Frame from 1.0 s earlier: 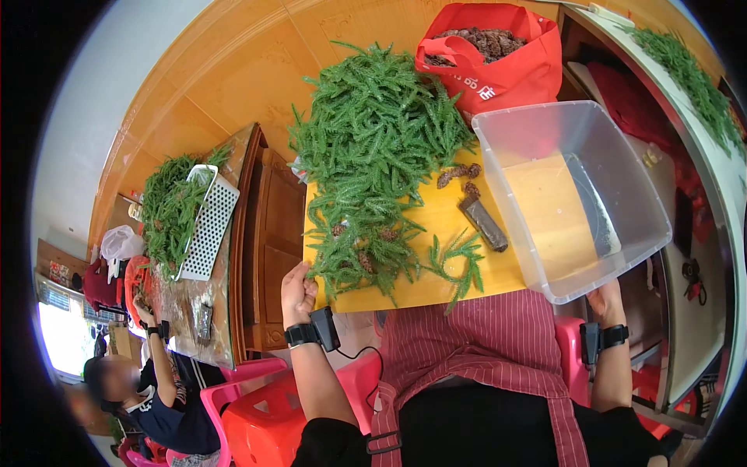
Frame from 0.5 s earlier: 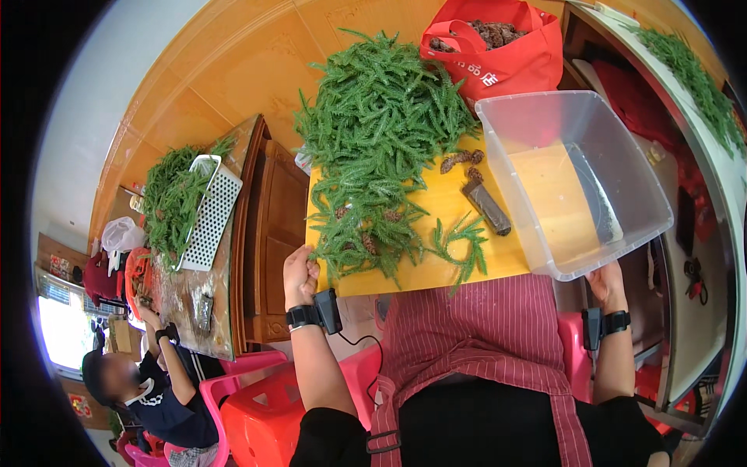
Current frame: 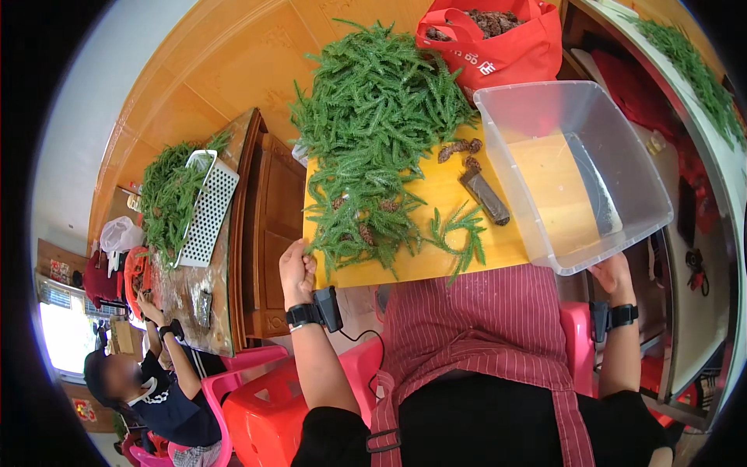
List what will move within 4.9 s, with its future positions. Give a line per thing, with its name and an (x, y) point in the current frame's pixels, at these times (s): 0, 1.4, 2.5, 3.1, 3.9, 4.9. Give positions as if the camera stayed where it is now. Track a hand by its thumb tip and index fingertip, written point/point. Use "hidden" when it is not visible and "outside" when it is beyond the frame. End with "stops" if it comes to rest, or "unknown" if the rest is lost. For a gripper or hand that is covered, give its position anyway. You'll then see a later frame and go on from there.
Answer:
small brown pine cone: hidden (448, 238) (428, 227) (433, 230) (438, 229) (434, 238)
thin brown wire: hidden hidden (439, 217) (428, 222) (444, 239) (447, 242)
left hand: (299, 241)/(300, 239) (445, 240)/(445, 210) (434, 239)/(411, 212) (441, 246)/(424, 222) (431, 238)/(428, 214) (421, 234)/(421, 225)
right hand: (607, 240)/(597, 237) (594, 277)/(562, 295) (468, 235)/(453, 221) (459, 240)/(458, 212) (456, 240)/(466, 225) (458, 248)/(461, 240)

